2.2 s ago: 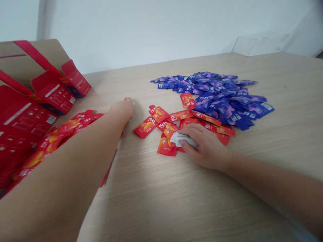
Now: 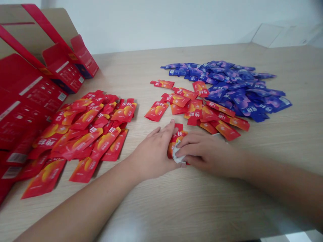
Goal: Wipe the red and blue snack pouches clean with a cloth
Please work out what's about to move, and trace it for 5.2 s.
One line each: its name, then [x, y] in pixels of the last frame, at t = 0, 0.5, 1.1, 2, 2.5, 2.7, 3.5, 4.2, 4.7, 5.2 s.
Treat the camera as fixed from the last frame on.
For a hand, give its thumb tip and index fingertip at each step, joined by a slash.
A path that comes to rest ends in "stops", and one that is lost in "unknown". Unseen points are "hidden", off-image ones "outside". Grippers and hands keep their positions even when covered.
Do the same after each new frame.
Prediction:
white cloth: [179, 154] [183, 135] [179, 152] [180, 168] [180, 161] [182, 149] [182, 150] [184, 175] [186, 145] [183, 144]
red snack pouch: [176, 141] [179, 146] [185, 165] [180, 159] [183, 162] [184, 160] [184, 158] [181, 154] [185, 158] [180, 143]
left hand: [185, 164]/[178, 122] [186, 163]/[175, 123] [186, 163]/[178, 130] [186, 178]/[178, 137] [188, 180]/[178, 137] [186, 179]/[177, 137] [185, 176]/[178, 136] [182, 177]/[178, 137] [186, 175]/[178, 142] [186, 184]/[190, 169]
right hand: [184, 158]/[179, 161] [183, 137]/[177, 137] [182, 155]/[179, 158] [184, 168]/[179, 173] [185, 164]/[178, 168] [182, 152]/[177, 153] [187, 155]/[182, 157] [192, 176]/[188, 184] [185, 147]/[183, 148] [185, 149]/[182, 150]

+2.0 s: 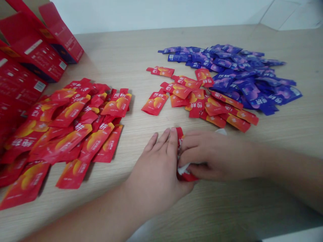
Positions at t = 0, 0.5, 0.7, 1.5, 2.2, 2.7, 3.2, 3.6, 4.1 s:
white cloth: [184, 168] [183, 161] [185, 147] [185, 148] [189, 176] [189, 141] [187, 141] [183, 142] [193, 126]
red snack pouch: [184, 158] [187, 161] [188, 159] [188, 158] [184, 152] [189, 157] [183, 140] [180, 135] [183, 135]
left hand: [190, 177]/[180, 132] [192, 179]/[181, 132] [189, 178]/[179, 133] [188, 175]/[180, 132] [185, 176]/[180, 133] [189, 174]/[180, 138] [190, 185]/[193, 167] [194, 182]/[188, 158] [188, 162]/[183, 127]
right hand: [188, 168]/[183, 173] [189, 163]/[182, 168] [185, 149]/[180, 151] [191, 153]/[185, 155] [198, 178]/[194, 187] [188, 143]/[186, 145] [189, 146]/[185, 147] [186, 146]/[180, 147] [184, 129]/[180, 126]

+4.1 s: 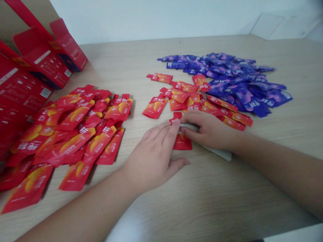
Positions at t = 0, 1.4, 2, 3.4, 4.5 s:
white cloth: [191, 128] [181, 154] [177, 129] [175, 162] [177, 136]
red snack pouch: [182, 136] [175, 141] [178, 147] [171, 141] [175, 149]
left hand: [187, 162]/[182, 129] [180, 165]/[172, 124] [182, 166]/[176, 129] [177, 168]/[172, 122] [179, 168]/[167, 123]
right hand: [183, 131]/[179, 128] [184, 154]/[177, 155] [178, 129]/[174, 129] [177, 164]/[172, 164] [176, 138]/[170, 137]

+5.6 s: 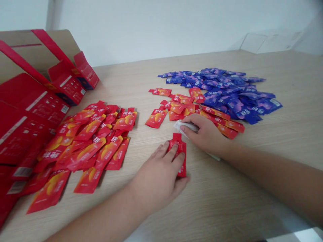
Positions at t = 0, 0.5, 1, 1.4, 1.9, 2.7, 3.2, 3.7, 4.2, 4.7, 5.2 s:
white cloth: [185, 127] [187, 125] [186, 125] [186, 124] [185, 125] [183, 129] [177, 141] [178, 158] [177, 140] [179, 140] [175, 152]
red snack pouch: [179, 155] [131, 138] [81, 120] hidden hidden hidden hidden hidden hidden hidden hidden
red snack pouch: [126, 120] [126, 120] [126, 120] [126, 121] [145, 120] [175, 150] [176, 151] [174, 149] [175, 151] stops
left hand: [187, 179]/[183, 152] [146, 134]/[143, 126] [100, 115]/[88, 116] [160, 137]/[157, 122] [162, 135]/[158, 130] [176, 165]/[169, 131] [180, 165]/[171, 129] [180, 168]/[173, 132] [176, 163]/[171, 130] [178, 174]/[170, 132] [178, 172]/[172, 131]
right hand: [183, 128]/[180, 125] [185, 124]/[184, 121] [185, 125]/[183, 121] [184, 124]/[183, 121] [184, 125]/[182, 122] [182, 131]/[179, 126] [179, 144]/[172, 141] [179, 163]/[174, 162] [175, 143]/[170, 139] [178, 145]/[172, 141] [176, 155]/[170, 155]

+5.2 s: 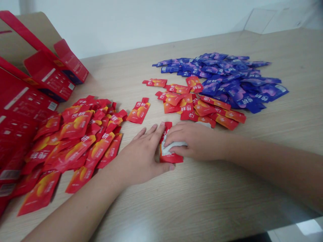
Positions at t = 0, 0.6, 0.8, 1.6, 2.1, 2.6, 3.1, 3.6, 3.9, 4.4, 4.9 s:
white cloth: [171, 147] [173, 132] [172, 151] [170, 129] [168, 156] [170, 132] [169, 152] [178, 117] [180, 112] [173, 123] [172, 131]
red snack pouch: [170, 147] [171, 146] [168, 143] [169, 144] [167, 138] [169, 145] [165, 139] [169, 145] [166, 129] [168, 140] [168, 144]
left hand: [174, 167]/[167, 124] [174, 165]/[166, 126] [174, 165]/[166, 125] [173, 162]/[163, 123] [171, 164]/[165, 125] [171, 161]/[163, 125] [172, 161]/[164, 125] [175, 169]/[175, 144] [158, 144]/[166, 126] [175, 166]/[165, 121] [172, 163]/[164, 121]
right hand: [171, 150]/[165, 150] [172, 137]/[165, 134] [173, 156]/[166, 154] [171, 132]/[166, 129] [170, 160]/[166, 161] [170, 135]/[165, 134] [173, 155]/[166, 153] [177, 116]/[175, 113] [180, 113]/[179, 110] [176, 127]/[170, 120] [170, 134]/[165, 131]

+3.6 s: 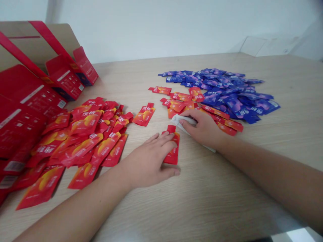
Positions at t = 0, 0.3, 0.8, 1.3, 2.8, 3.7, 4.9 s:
white cloth: [182, 122] [184, 117] [178, 127] [175, 135] [174, 145] [183, 120] [169, 134]
red snack pouch: [172, 148] [170, 132] [171, 143] [170, 147] [172, 147] [171, 135] hidden
left hand: [177, 171]/[177, 148] [162, 146]/[171, 129] [177, 169]/[170, 124] [174, 165]/[168, 125] [178, 165]/[171, 125] [160, 150]/[172, 137] [191, 100]/[188, 97]
right hand: [180, 121]/[179, 118] [184, 118]/[183, 115] [180, 130]/[175, 124] [174, 138]/[169, 135] [173, 149]/[171, 148] [181, 121]/[180, 115] [172, 138]/[166, 132]

